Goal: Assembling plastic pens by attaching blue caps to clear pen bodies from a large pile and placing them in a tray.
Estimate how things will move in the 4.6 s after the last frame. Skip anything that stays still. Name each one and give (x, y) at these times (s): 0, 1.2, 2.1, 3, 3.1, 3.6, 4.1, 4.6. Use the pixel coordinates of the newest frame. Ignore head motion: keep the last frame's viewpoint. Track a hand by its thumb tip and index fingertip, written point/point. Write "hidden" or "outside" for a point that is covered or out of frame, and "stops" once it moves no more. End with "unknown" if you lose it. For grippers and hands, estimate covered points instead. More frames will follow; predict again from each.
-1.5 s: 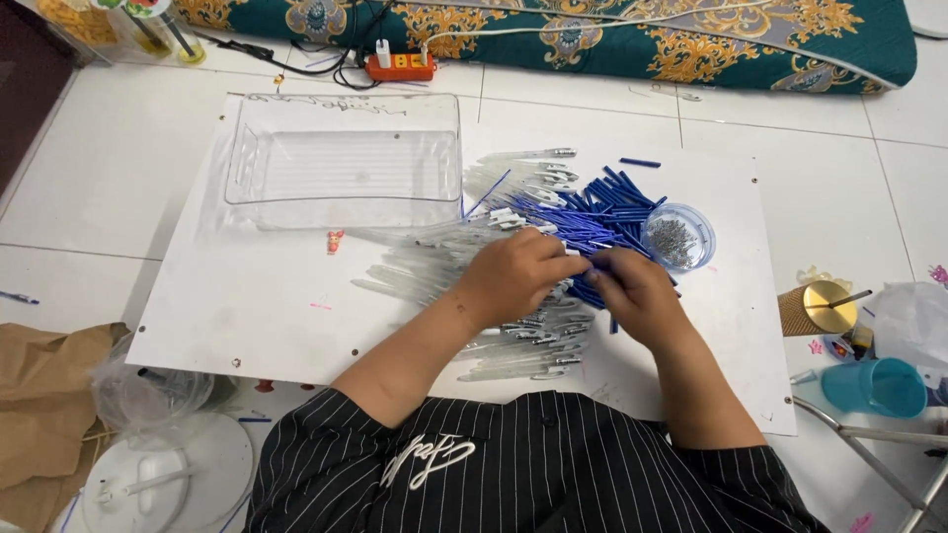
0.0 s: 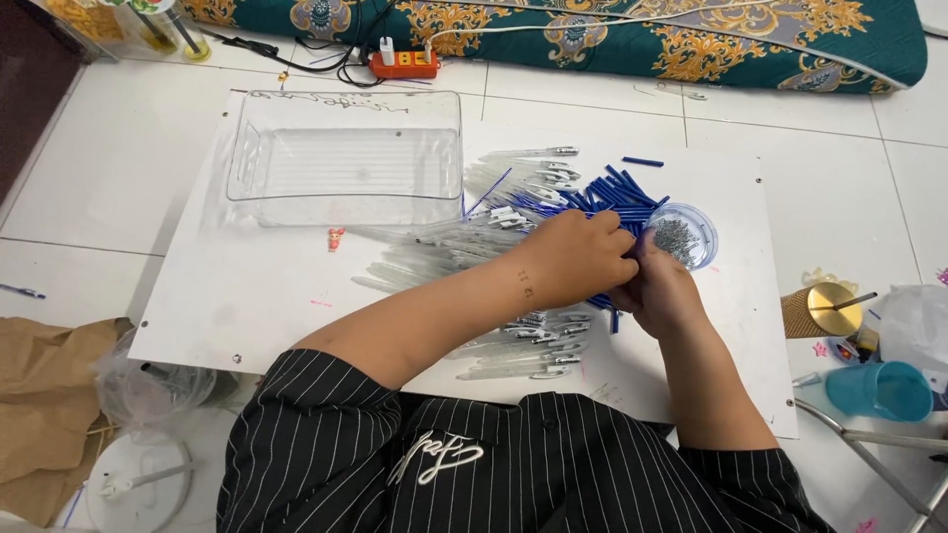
left hand: (596, 262)/(619, 265) (528, 313)/(550, 317) (499, 267)/(511, 257) (427, 227)/(396, 217) (425, 227)/(398, 218) (422, 154)/(396, 171) (387, 208)/(381, 140) (411, 143)/(408, 115)
right hand: (657, 228)/(610, 255) (671, 240)/(674, 234) (671, 239)/(680, 232) (669, 255)/(680, 247) (670, 254)/(682, 247) (675, 253)/(686, 250) (674, 262)/(686, 250) (674, 255)/(691, 244)

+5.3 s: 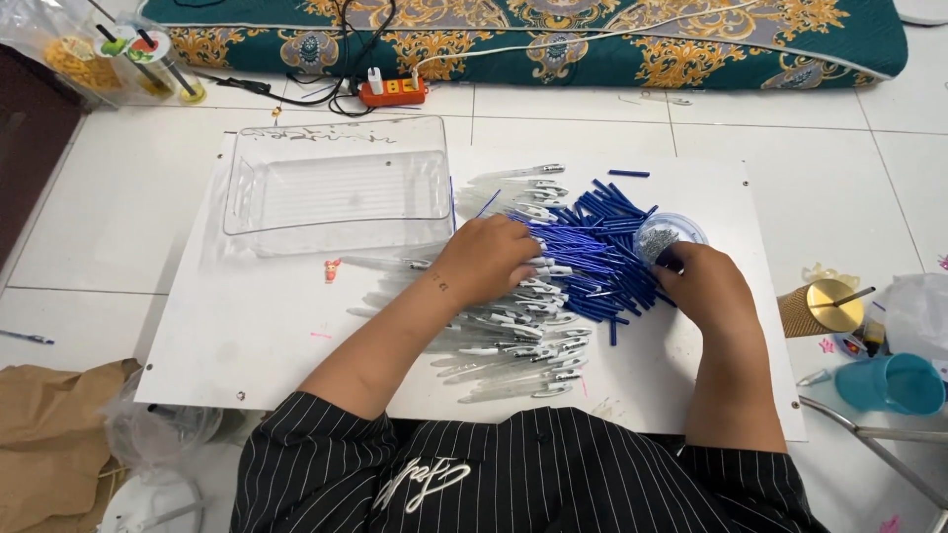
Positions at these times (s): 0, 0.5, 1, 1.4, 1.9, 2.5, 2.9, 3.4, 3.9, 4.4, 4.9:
clear pen body: hidden (526, 259) (575, 297) (557, 291) (555, 284) (526, 271) (512, 258) (522, 256) (522, 261) (523, 267) (523, 273)
thin blue pen refill: hidden hidden hidden hidden hidden hidden hidden hidden (598, 239) (619, 234) (622, 251)
left hand: (532, 271)/(535, 253) (547, 256)/(552, 242) (582, 314)/(598, 283) (568, 303)/(574, 266) (554, 293)/(572, 266) (543, 279)/(550, 246) (539, 257)/(541, 236) (538, 256)/(547, 240) (540, 259)/(547, 242) (542, 267)/(561, 244) (544, 274)/(561, 258)
right hand: (663, 278)/(666, 262) (671, 244)/(676, 237) (614, 279)/(611, 278) (603, 269)/(603, 270) (605, 268)/(600, 271) (567, 273)/(568, 242) (629, 264)/(635, 240) (632, 260)/(628, 243) (614, 253)/(612, 238) (654, 235)/(653, 224) (668, 235)/(666, 238)

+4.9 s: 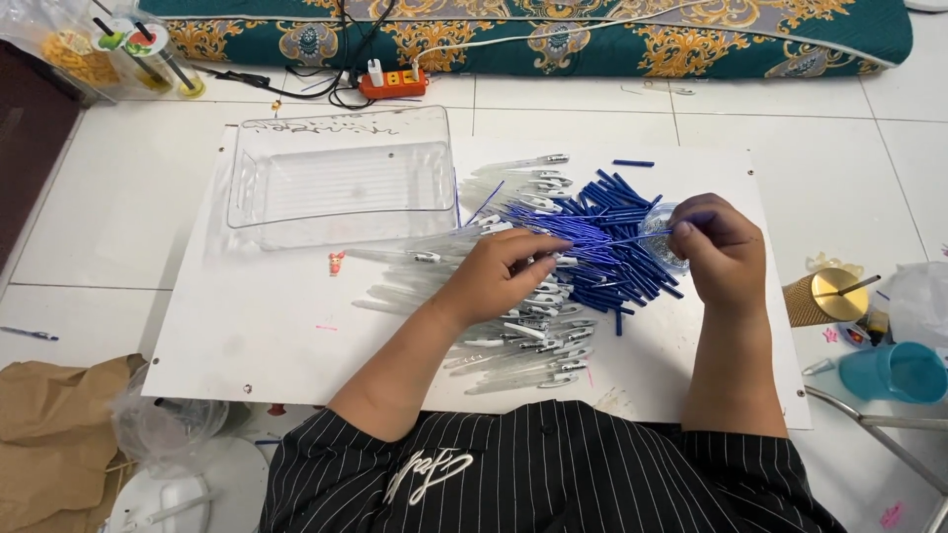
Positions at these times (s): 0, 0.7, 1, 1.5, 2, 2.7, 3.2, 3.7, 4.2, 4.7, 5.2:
clear pen body: (530, 262) (521, 232) (500, 202) (506, 201) (527, 238) (540, 262) (538, 260) (540, 265) (546, 271) (546, 262) (546, 261)
blue pen cap: (633, 163) (633, 163) (633, 163) (634, 163) (572, 222) (576, 251) (582, 248) (576, 254) (570, 267) (579, 256) (578, 255)
left hand: (552, 263)/(569, 246) (535, 236)/(541, 218) (504, 205)/(513, 190) (508, 208)/(519, 190) (541, 240)/(560, 218) (552, 266)/(574, 239) (548, 263)/(568, 239) (550, 272)/(569, 249) (547, 278)/(565, 259) (551, 271)/(563, 247) (550, 272)/(563, 248)
right hand: (676, 223)/(674, 226) (636, 217)/(641, 196) (646, 203)/(649, 195) (641, 170)/(642, 154) (574, 230)/(568, 217) (583, 252)/(577, 247) (593, 245)/(584, 241) (581, 251)/(577, 246) (573, 268)/(574, 267) (586, 257)/(581, 248) (581, 257)/(579, 248)

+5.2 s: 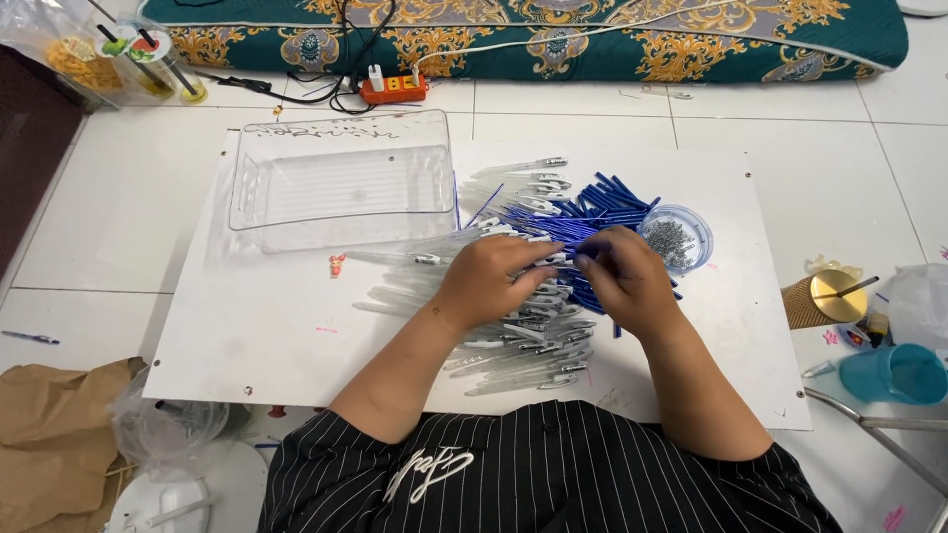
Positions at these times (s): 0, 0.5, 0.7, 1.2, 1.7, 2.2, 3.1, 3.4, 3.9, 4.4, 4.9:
clear pen body: (545, 262) (550, 269) (550, 264) (544, 261) (536, 260) (547, 264) (564, 244) (528, 217) (434, 146) (397, 171) (402, 197)
blue pen cap: (576, 256) (572, 265) (572, 260) (572, 255) (581, 253) (569, 262) (599, 237) (566, 204) (454, 115) (422, 160) hidden
left hand: (549, 273)/(561, 249) (557, 278)/(570, 257) (554, 275)/(564, 254) (550, 271)/(562, 248) (547, 269)/(553, 244) (553, 273)/(560, 255) (536, 255)/(547, 238) (507, 231)/(514, 212) (424, 172)/(435, 141) (372, 185)/(386, 169) (409, 174)/(402, 180)
right hand: (579, 258)/(578, 249) (584, 248)/(582, 281) (587, 247)/(579, 272) (577, 257)/(570, 249) (592, 253)/(589, 247) (577, 256)/(565, 269) (611, 231)/(601, 237) (660, 215)/(645, 218) (651, 203)/(633, 212) (615, 206)/(612, 211) (610, 206)/(617, 212)

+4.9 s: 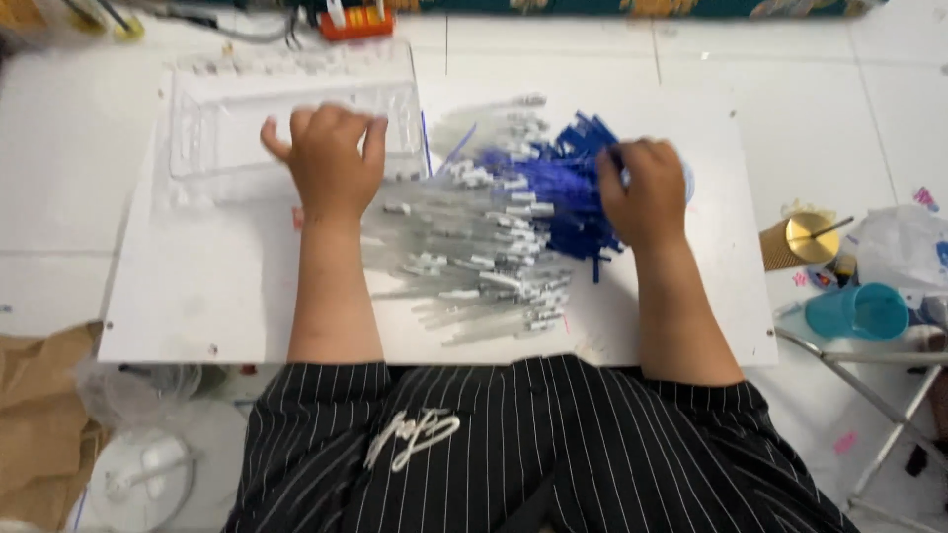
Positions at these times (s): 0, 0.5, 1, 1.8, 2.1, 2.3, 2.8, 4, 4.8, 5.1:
clear pen body: (371, 141) (381, 176) stops
clear pen body: hidden hidden (494, 174) (533, 176) (533, 177) (533, 179) (523, 170) stops
thin blue pen refill: hidden hidden hidden hidden hidden hidden (575, 163) (611, 146) hidden hidden
left hand: (380, 118)/(372, 125) (485, 195)/(485, 189) (481, 176)/(489, 163) (507, 181)/(529, 163) (508, 182)/(530, 163) (509, 182)/(531, 164) (502, 178)/(520, 159) stops
right hand: (602, 153)/(609, 160) (639, 150)/(643, 148) (642, 179)/(649, 168) (591, 167)/(593, 160) (575, 174)/(575, 170) (583, 170)/(582, 165) (586, 176)/(584, 159) (676, 135)/(673, 129) (612, 149)/(606, 141) (624, 179)/(622, 167)

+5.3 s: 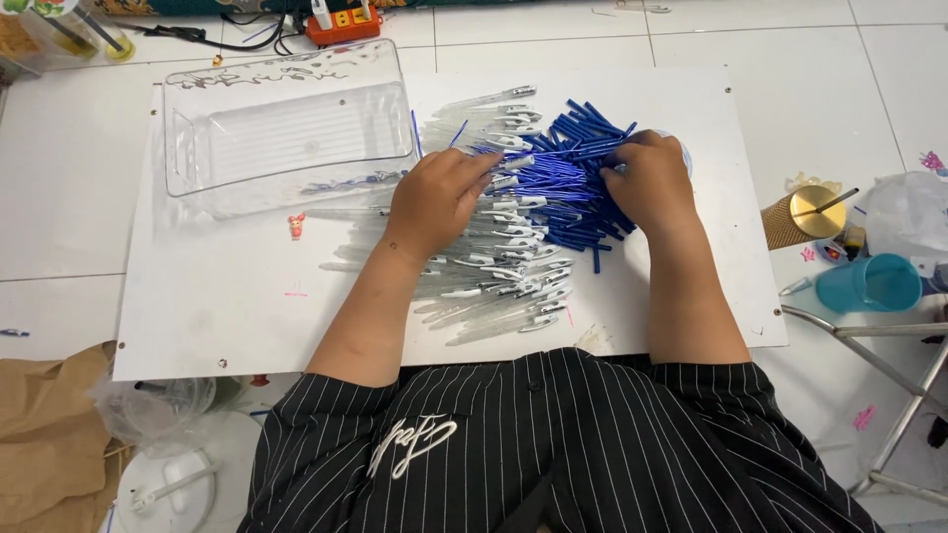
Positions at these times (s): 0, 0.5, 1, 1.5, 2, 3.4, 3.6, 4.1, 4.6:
clear pen body: (505, 166) (508, 170) (508, 168) (516, 177) (513, 181) (507, 175) (509, 176) (512, 179) (521, 184)
blue pen cap: (609, 160) (567, 160) (553, 161) (550, 173) (547, 179) (554, 167) (554, 169) (546, 177) (554, 180)
left hand: (486, 172)/(499, 155) (491, 174)/(499, 156) (489, 178)/(499, 160) (494, 183)/(506, 170) (493, 186)/(506, 174) (490, 182)/(495, 173) (491, 182)/(497, 175) (493, 186)/(498, 178) (505, 190)/(506, 185)
right hand: (611, 174)/(611, 159) (568, 166)/(564, 156) (568, 162)/(561, 157) (554, 173)/(549, 166) (551, 180)/(539, 167) (570, 166)/(560, 160) (570, 166)/(561, 172) (554, 175)/(546, 174) (561, 165)/(560, 204)

